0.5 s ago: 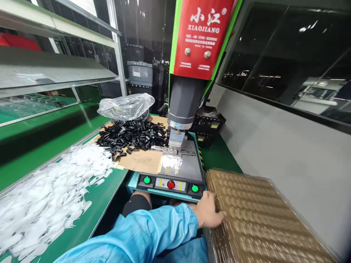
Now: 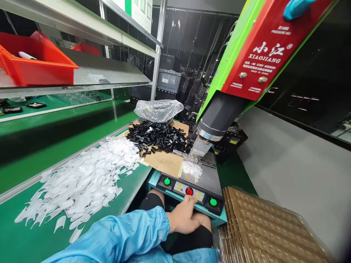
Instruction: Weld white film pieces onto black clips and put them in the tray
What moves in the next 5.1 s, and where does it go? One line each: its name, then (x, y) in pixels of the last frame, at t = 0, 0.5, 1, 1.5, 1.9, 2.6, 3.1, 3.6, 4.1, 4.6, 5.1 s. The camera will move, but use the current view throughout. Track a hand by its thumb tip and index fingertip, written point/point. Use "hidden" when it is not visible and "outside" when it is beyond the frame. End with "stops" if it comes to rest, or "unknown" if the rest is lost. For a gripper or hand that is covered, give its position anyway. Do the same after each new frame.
black clip: hidden hidden hidden hidden hidden hidden hidden hidden (166, 153) (197, 161) (197, 157)
left hand: (202, 225)/(200, 201) (183, 192)/(183, 182) (185, 175)/(187, 174) (186, 170)/(186, 172) (190, 158)/(191, 159) (194, 163)/(194, 161) (160, 154)/(158, 146) (161, 155)/(160, 149) (147, 154)/(149, 156) (173, 163)/(175, 163) (177, 168)/(174, 170)

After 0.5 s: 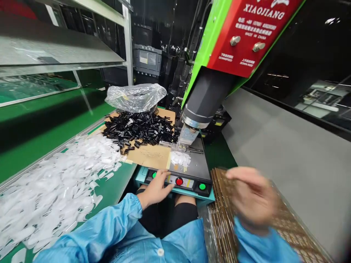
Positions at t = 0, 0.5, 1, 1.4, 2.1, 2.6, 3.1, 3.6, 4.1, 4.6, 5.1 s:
black clip: hidden hidden hidden hidden hidden hidden hidden (152, 146) (185, 150) (185, 146) (185, 146)
left hand: (172, 185)/(172, 174) (174, 166)/(176, 164) (175, 161)/(175, 163) (178, 148)/(179, 149) (182, 152)/(182, 150) (145, 148)/(142, 139) (146, 149)/(145, 142) (130, 150)/(132, 152) (160, 156)/(162, 156) (165, 161)/(162, 162) (160, 159)/(161, 157)
right hand: (219, 173)/(218, 168) (186, 167)/(186, 165) (193, 162)/(190, 161) (190, 149)/(186, 148) (186, 154)/(183, 146) (184, 152)/(183, 145) (174, 151)/(174, 146) (159, 150)/(157, 148) (186, 155)/(184, 150) (185, 150)/(185, 147) (187, 153)/(185, 147)

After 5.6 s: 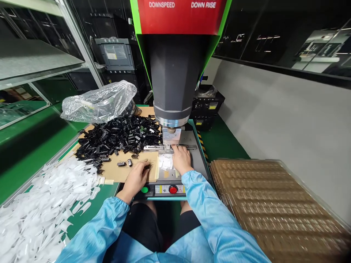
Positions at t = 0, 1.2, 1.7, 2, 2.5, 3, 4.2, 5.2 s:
black clip: (172, 148) (170, 147) hidden hidden hidden hidden (175, 154) (171, 191)
black clip: (148, 167) hidden hidden hidden hidden hidden (167, 157) (165, 191)
left hand: (148, 168)/(151, 165) (156, 173)/(156, 159) (142, 188)/(150, 169) (143, 189)/(150, 169) (143, 188)/(150, 169) (144, 189)/(150, 169) (168, 159)/(168, 155) (167, 198)/(166, 189)
right hand: (176, 155)/(173, 147) (191, 170)/(189, 160) (203, 187)/(199, 174) (203, 187)/(199, 174) (202, 187)/(199, 174) (201, 187)/(199, 174) (174, 156)/(174, 152) (169, 195)/(171, 186)

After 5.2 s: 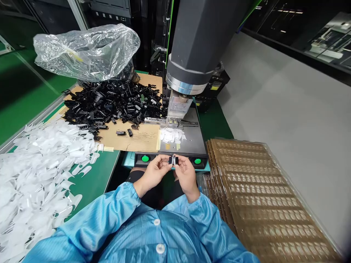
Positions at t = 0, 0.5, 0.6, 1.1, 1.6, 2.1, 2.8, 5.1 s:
left hand: (173, 165)/(170, 159) (174, 166)/(171, 161) (172, 163)/(170, 160) (169, 161)/(173, 160) (170, 164)/(172, 161) (175, 170)/(175, 164) (174, 170)/(174, 165) (93, 101)/(93, 97)
right hand: (174, 164)/(176, 156) (174, 164)/(176, 158) (177, 163)/(179, 157) (182, 164)/(180, 156) unknown

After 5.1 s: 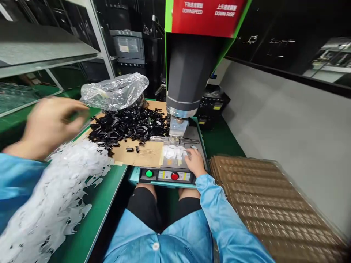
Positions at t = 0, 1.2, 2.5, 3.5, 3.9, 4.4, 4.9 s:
black clip: hidden hidden (139, 143) (174, 148) (189, 150) (176, 140) hidden
black clip: hidden hidden (132, 151) (154, 157) (163, 144) (173, 140) hidden
left hand: (111, 125)/(112, 122) (172, 140)/(173, 141) (131, 152)/(133, 149) (154, 160)/(154, 160) (164, 147)/(165, 143) (173, 144)/(174, 138) (172, 145)/(174, 139)
right hand: (187, 156)/(186, 151) (182, 142)/(178, 142) (143, 144)/(139, 141) (199, 164)/(194, 159) (189, 151)/(187, 148) (178, 144)/(176, 138) (179, 146)/(176, 137)

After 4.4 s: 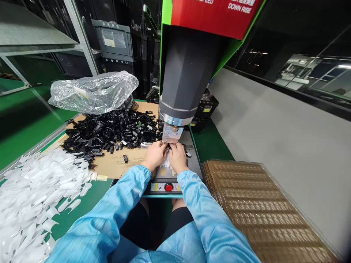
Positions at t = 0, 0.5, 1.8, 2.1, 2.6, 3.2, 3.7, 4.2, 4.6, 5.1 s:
black clip: (169, 147) hidden hidden hidden hidden (175, 148) (174, 148) (171, 179) (171, 180) (173, 185)
black clip: (166, 147) hidden hidden hidden hidden (162, 147) (166, 149) (166, 179) (164, 181) (164, 183)
left hand: (166, 151)/(167, 144) (165, 152)/(167, 145) (139, 185)/(147, 166) (139, 185)/(146, 166) (139, 186)/(146, 166) (166, 150)/(165, 140) (169, 153)/(167, 149) (167, 186)/(165, 178) (166, 186)/(163, 180) (161, 183)/(167, 178)
right hand: (171, 151)/(169, 144) (173, 153)/(169, 143) (195, 184)/(192, 172) (195, 184)/(192, 173) (195, 181)/(191, 172) (172, 149)/(175, 142) (173, 151)/(172, 147) (169, 183)/(172, 175) (172, 183)/(174, 177) (175, 184)/(173, 176)

